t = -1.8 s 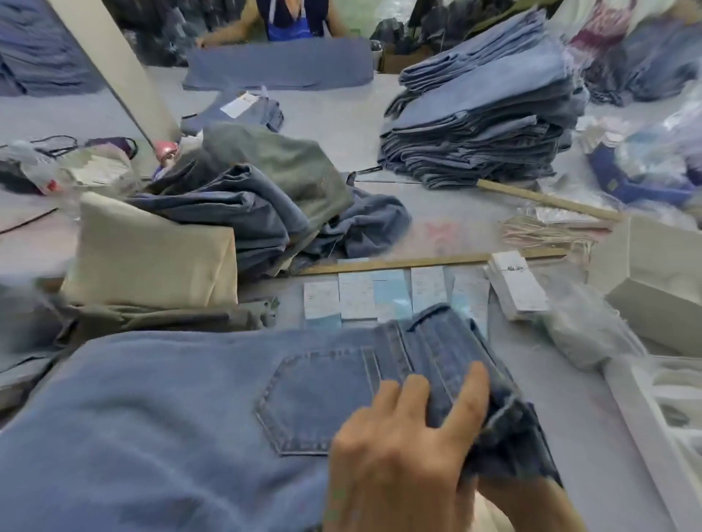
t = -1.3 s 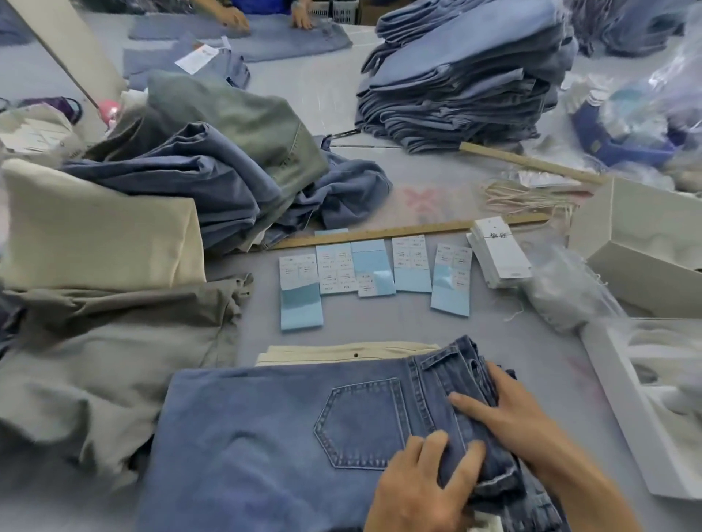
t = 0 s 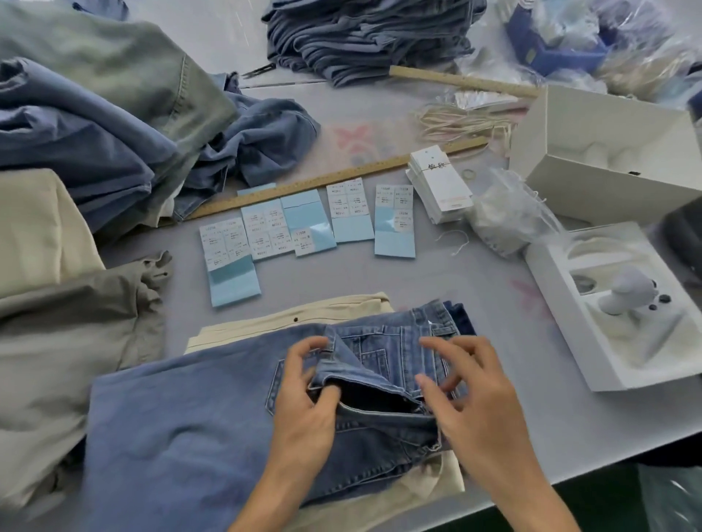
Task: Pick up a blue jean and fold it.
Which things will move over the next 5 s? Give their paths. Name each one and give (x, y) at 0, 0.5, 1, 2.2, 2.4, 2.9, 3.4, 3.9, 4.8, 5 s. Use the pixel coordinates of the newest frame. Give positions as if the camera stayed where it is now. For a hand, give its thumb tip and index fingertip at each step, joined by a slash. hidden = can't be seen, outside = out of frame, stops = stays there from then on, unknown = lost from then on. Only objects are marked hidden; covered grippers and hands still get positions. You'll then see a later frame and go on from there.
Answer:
light blue jeans: (263, 422) (277, 428) (271, 416) (284, 445) (292, 440) (264, 426) (267, 410) (279, 413) (273, 417) (276, 420)
left hand: (332, 389)/(336, 344) (377, 415)/(386, 412) (351, 420)/(358, 375) (302, 359)/(301, 331) (295, 353)/(314, 326) (379, 417)/(342, 406) (330, 444)/(353, 387) (297, 363)/(271, 332) (256, 305)/(286, 302) (320, 344)/(287, 308)
right hand: (413, 383)/(410, 344) (389, 396)/(385, 390) (402, 353)/(400, 363) (390, 362)/(372, 349) (382, 363)/(363, 354) (362, 403)/(388, 407) (374, 360)/(374, 361) (381, 333)/(395, 355) (380, 314)/(375, 322) (378, 318)/(372, 315)

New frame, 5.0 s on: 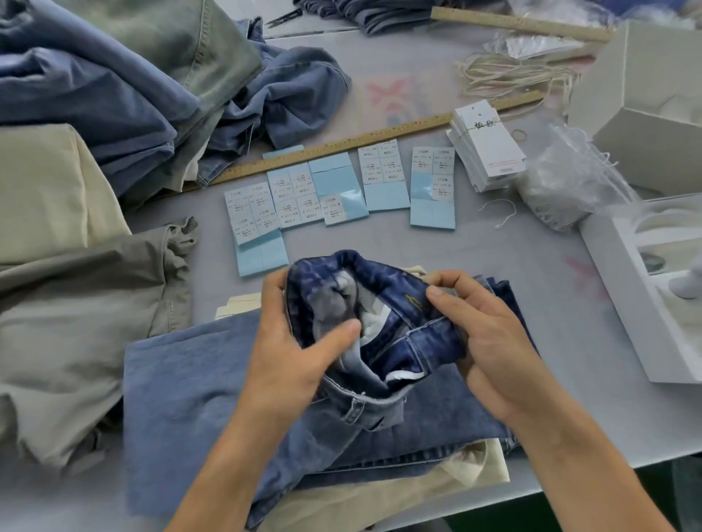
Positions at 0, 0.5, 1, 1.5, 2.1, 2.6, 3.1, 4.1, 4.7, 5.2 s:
light blue jeans: (313, 400) (292, 367) (295, 355) (265, 380) (330, 383) (294, 377) (293, 372) (293, 382) (292, 391) (303, 404)
left hand: (360, 320)/(324, 279) (414, 396)/(403, 369) (356, 396)/(368, 407) (380, 327)/(371, 263) (338, 279)/(337, 282) (394, 378)/(396, 389) (311, 364)/(273, 343) (308, 385)/(317, 354) (248, 373)/(195, 345) (349, 302)/(363, 286)
right hand: (427, 293)/(418, 290) (421, 319)/(418, 274) (441, 317)/(441, 284) (413, 299)/(405, 305) (428, 294)/(395, 294) (419, 313)/(402, 277) (432, 327)/(421, 287) (426, 336)/(427, 310) (417, 319)/(398, 325) (407, 313)/(383, 314)

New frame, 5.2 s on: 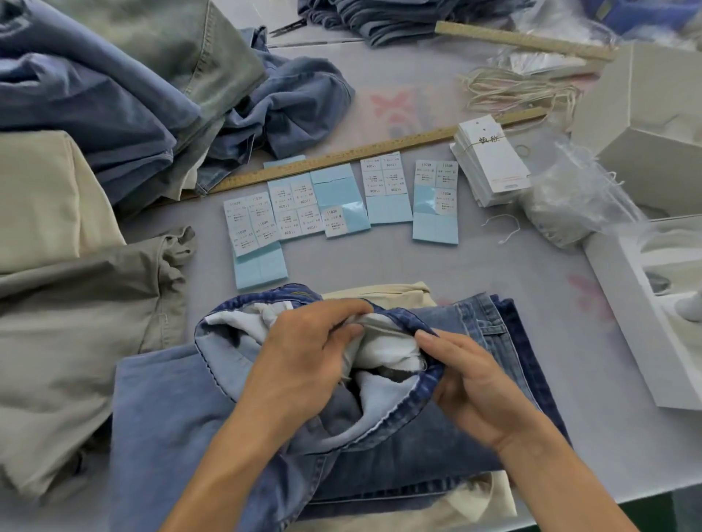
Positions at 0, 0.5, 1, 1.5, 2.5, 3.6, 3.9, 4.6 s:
light blue jeans: (302, 433) (281, 412) (290, 429) (267, 410) (286, 421) (277, 429) (286, 429) (319, 464)
left hand: (351, 323)/(366, 306) (392, 421)/(407, 411) (346, 323)/(358, 320) (416, 441)/(393, 400) (227, 337)/(260, 334) (211, 327)/(196, 321) (246, 341)/(221, 332) (263, 415)/(262, 368)
right hand: (412, 337)/(387, 336) (422, 338)/(394, 328) (399, 319)/(372, 326) (412, 321)/(378, 316) (422, 341)/(413, 327) (456, 363)/(467, 353) (420, 359)/(438, 339) (440, 394)/(435, 353)

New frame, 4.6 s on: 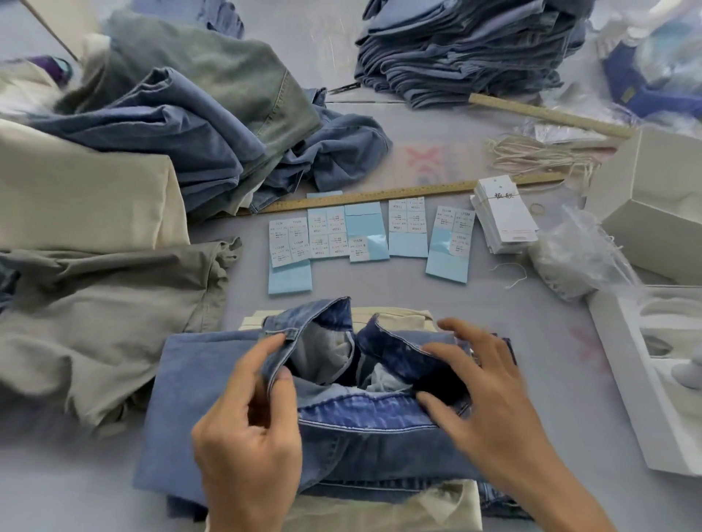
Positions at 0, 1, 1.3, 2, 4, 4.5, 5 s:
light blue jeans: (313, 422) (297, 410) (314, 408) (316, 385) (334, 413) (315, 405) (338, 432)
left hand: (279, 371)/(284, 339) (383, 370)/(366, 331) (404, 458)/(396, 395) (442, 367)/(448, 349) (398, 475)/(396, 473) (420, 437)/(396, 403) (389, 372)/(385, 389)
right hand: (421, 397)/(418, 357) (420, 405)/(414, 381) (447, 422)/(428, 394) (435, 414)/(427, 375) (454, 428)/(434, 412) (405, 425)/(391, 406) (399, 477)/(399, 487)

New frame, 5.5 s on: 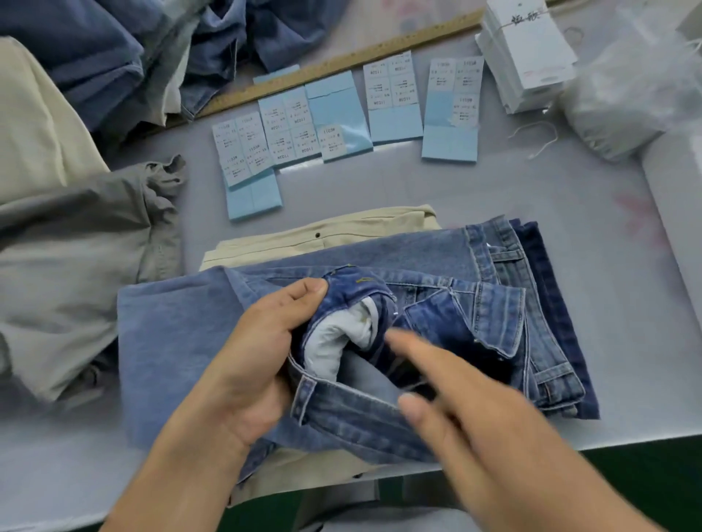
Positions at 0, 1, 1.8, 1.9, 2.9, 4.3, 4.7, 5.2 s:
light blue jeans: (313, 373) (305, 372) (304, 364) (304, 366) (343, 373) (337, 369) (329, 357) (314, 370)
left hand: (327, 289)/(347, 286) (346, 312)/(329, 305) (327, 326)/(317, 230) (319, 332)/(308, 226) (319, 313)/(357, 316) (408, 258)/(380, 287) (384, 230)/(390, 239) (386, 316)/(393, 251)
right hand: (401, 397)/(370, 322) (423, 287)/(423, 294) (356, 410)/(313, 398) (358, 409)/(318, 385) (417, 475)/(395, 422) (477, 288)/(464, 278) (485, 274)/(449, 269) (443, 292)/(420, 274)

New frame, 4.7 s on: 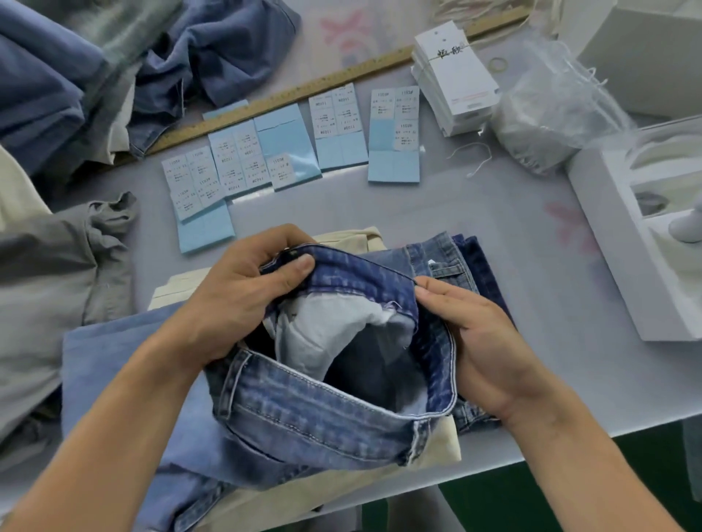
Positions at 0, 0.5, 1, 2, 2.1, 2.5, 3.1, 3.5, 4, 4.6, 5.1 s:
light blue jeans: (263, 389) (252, 404) (237, 393) (236, 412) (236, 418) (216, 406) (230, 381) (241, 375) (261, 367) (167, 417) (226, 367)
left hand: (313, 258)/(320, 267) (326, 341)/(325, 278) (281, 305)/(290, 270) (223, 393)/(165, 345) (210, 416)/(183, 377) (220, 265)/(211, 251) (291, 253)/(287, 211) (338, 247)/(360, 212) (265, 323)/(276, 285) (159, 382)/(167, 383) (231, 292)/(232, 284)
right hand: (414, 294)/(384, 290) (382, 312)/(358, 297) (348, 300)/(323, 288) (387, 289)/(389, 277) (395, 299)/(404, 290) (390, 314)/(383, 255) (425, 378)/(441, 390) (446, 415)/(454, 383) (469, 416)/(469, 398) (295, 372)/(352, 347) (371, 317)/(364, 267)

